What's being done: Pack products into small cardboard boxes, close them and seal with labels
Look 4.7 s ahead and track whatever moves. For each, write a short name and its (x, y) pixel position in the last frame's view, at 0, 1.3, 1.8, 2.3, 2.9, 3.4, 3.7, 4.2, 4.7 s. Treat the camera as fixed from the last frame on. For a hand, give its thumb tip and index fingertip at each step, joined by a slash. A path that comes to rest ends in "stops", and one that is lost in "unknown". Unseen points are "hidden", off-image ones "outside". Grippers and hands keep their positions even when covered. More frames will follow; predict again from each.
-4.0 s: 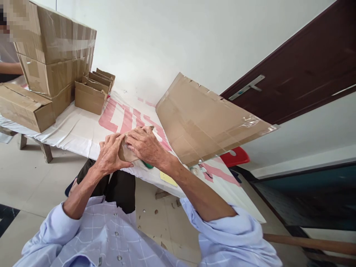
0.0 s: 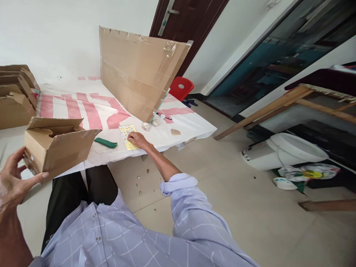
small brown cardboard box: hidden hidden hidden outside (16, 188) (14, 185) (30, 178) (31, 148) outside
yellow snack box: hidden hidden hidden (63, 169) (69, 170) (66, 163) (50, 141) (66, 132) (69, 168)
right hand: (129, 139)/(129, 141) (133, 138)/(130, 139) (94, 142)/(90, 143) (67, 172)/(67, 179) (77, 165)/(76, 163) (74, 159)/(65, 155) (67, 137)/(52, 124) (70, 123)/(65, 109) (64, 159)/(65, 151)

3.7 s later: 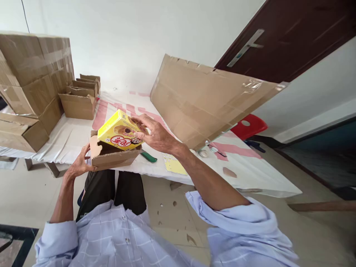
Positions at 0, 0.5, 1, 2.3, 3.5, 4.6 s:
small brown cardboard box: (114, 154) (106, 132) (119, 126) stops
yellow snack box: (120, 132) (137, 129) (121, 159) (123, 148) (112, 144) (124, 123)
left hand: (95, 167)/(93, 141) (92, 148)/(83, 132) (109, 154)/(105, 144) (105, 134)/(108, 134) (104, 145)/(102, 142) (105, 125)/(103, 113)
right hand: (134, 133)/(127, 119) (147, 123)/(141, 111) (123, 150)/(121, 143) (137, 152)/(139, 142) (123, 145)/(123, 139) (147, 128)/(145, 112)

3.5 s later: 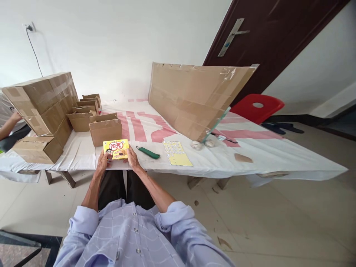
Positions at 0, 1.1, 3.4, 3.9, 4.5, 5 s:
small brown cardboard box: (106, 130) (106, 130) (104, 134) (103, 136) (84, 131) (84, 128)
yellow snack box: (116, 149) (119, 128) (82, 137) (89, 130) hidden hidden
left hand: (109, 150)/(108, 148) (103, 132)/(102, 123) (77, 142)/(74, 139) (87, 132)/(81, 129) (92, 143)/(88, 147) (90, 136)/(85, 140)
right hand: (125, 148)/(126, 143) (136, 129)/(136, 117) (115, 148)/(116, 129) (116, 153)/(118, 132) (92, 139)/(96, 122) (117, 157)/(112, 149)

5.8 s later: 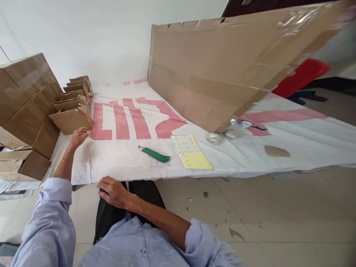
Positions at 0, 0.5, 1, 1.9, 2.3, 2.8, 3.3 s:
left hand: (90, 133)/(88, 131) (105, 175)/(103, 171) (96, 184)/(95, 178) (97, 191)/(96, 175) (95, 193)/(94, 179) (101, 170)/(96, 161) (91, 179)/(86, 171)
right hand: (98, 193)/(95, 189) (88, 212)/(89, 212) (146, 157)/(143, 151) (160, 159)/(159, 150) (154, 157)/(152, 151) (153, 157)/(152, 151) (151, 156)/(153, 154)

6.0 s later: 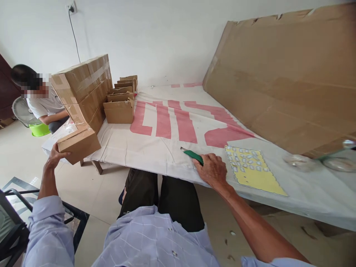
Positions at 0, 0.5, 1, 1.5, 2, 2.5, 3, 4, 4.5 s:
small brown cardboard box: (79, 144) (117, 139) (152, 150) (150, 150) (152, 151) (160, 150) stops
small white sticker label: hidden hidden hidden hidden hidden (142, 150) (146, 149) (156, 147) (156, 148)
left hand: (71, 153)/(65, 141) (84, 149)/(73, 133) (134, 157)/(125, 133) (138, 162)/(130, 140) (140, 165)/(129, 141) (149, 169)/(136, 139) (155, 168)/(143, 141) (169, 169)/(153, 141) (169, 170)/(153, 141)
right hand: (195, 159)/(198, 159) (194, 157)/(196, 156) (195, 157)/(196, 154) (195, 158)/(196, 153) (197, 154)/(196, 151) (193, 147)/(187, 145) (200, 136)/(194, 133) (158, 145)/(154, 147) (156, 143)/(155, 146)

